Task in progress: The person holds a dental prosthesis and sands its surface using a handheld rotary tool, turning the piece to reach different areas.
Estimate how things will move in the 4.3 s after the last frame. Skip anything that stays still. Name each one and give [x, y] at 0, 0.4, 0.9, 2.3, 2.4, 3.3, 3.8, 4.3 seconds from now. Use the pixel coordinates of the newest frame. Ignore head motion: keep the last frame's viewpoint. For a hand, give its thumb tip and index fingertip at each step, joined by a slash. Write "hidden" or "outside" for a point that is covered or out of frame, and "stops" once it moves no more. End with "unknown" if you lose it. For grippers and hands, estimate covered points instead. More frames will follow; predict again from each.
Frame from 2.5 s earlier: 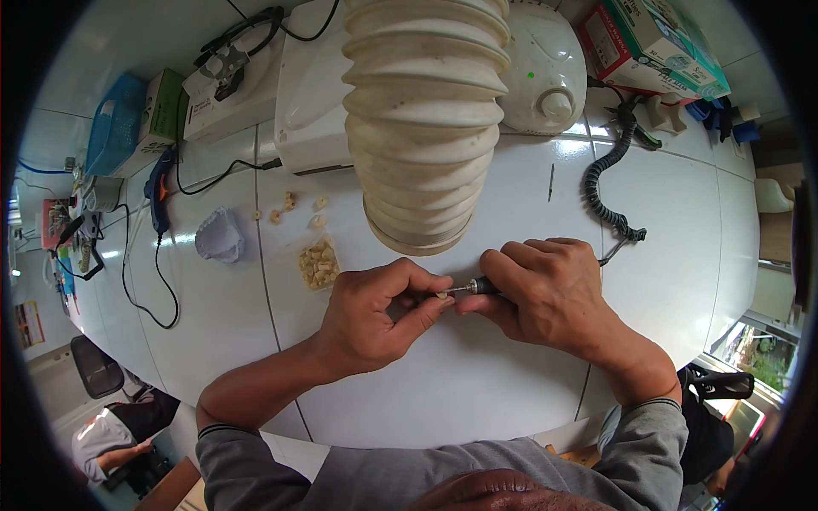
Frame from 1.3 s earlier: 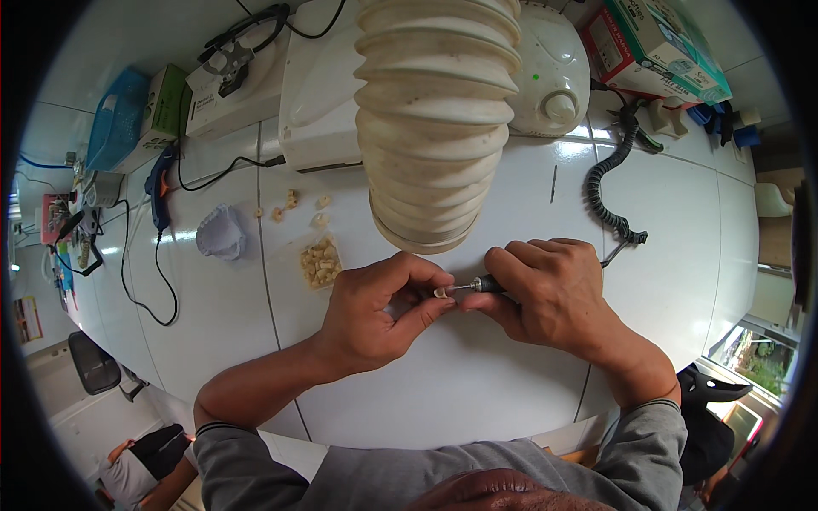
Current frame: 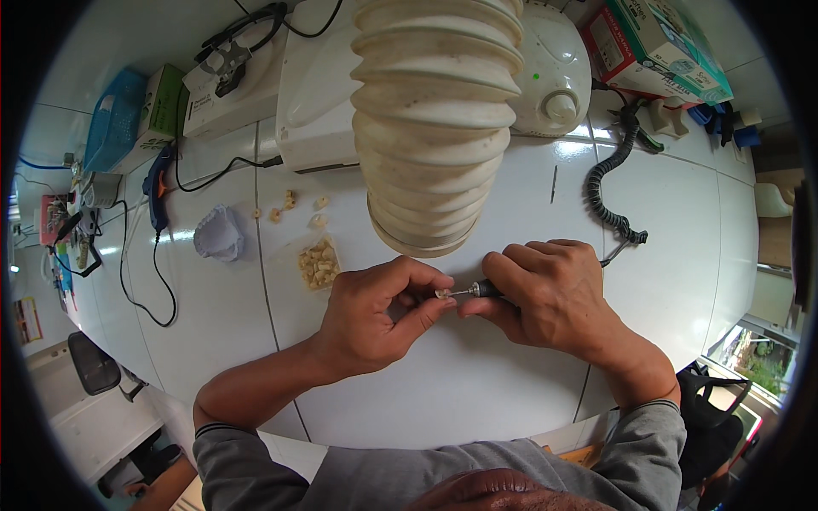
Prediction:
small tooth-colored dental prosthesis: [442, 294] [442, 294] [441, 290] [439, 266] [439, 263] [435, 271] stops
dark handheld rotary tool: [486, 289] [485, 288] [486, 286] [491, 263] [491, 259] [484, 267] stops
left hand: [446, 301]/[441, 282] [448, 301]/[439, 285] [440, 294]/[443, 274] [437, 279]/[435, 253] [436, 276]/[435, 252] [431, 280]/[430, 259] stops
right hand: [462, 307]/[508, 282] [462, 307]/[508, 283] [461, 301]/[511, 281] [459, 281]/[509, 264] [462, 275]/[509, 263] [473, 272]/[512, 273] [466, 276]/[509, 274] [465, 280]/[507, 275]

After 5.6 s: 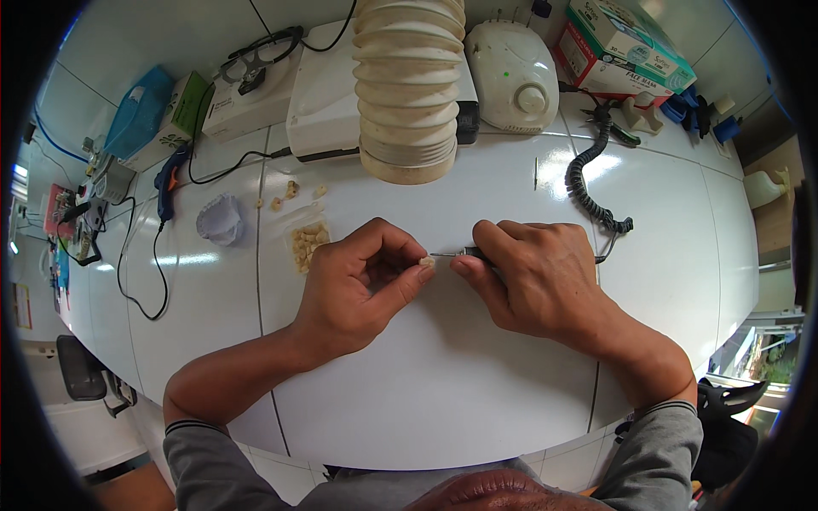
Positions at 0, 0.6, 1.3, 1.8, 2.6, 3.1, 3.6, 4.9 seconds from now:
dark handheld rotary tool: [474, 253] [474, 258] [470, 262] [470, 263] [469, 266] stops
left hand: [421, 273]/[414, 255] [421, 280]/[418, 259] [423, 277]/[423, 258] [423, 282]/[417, 265] [427, 285]/[414, 275] stops

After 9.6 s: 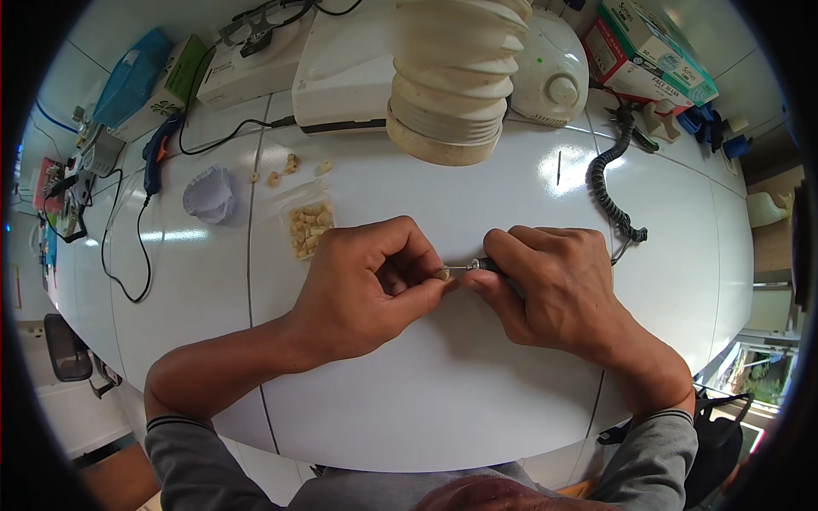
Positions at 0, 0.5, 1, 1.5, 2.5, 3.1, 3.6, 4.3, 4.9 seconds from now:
small tooth-colored dental prosthesis: [442, 273] [442, 274] [442, 274] [443, 273] [429, 260] [428, 263] [429, 267] [434, 255] [432, 251]
left hand: [441, 285]/[424, 272] [441, 285]/[425, 273] [441, 285]/[424, 272] [440, 285]/[424, 273] [426, 270]/[419, 253] [430, 273]/[422, 256] [432, 277]/[421, 259] [431, 268]/[427, 252] [424, 266]/[434, 238]

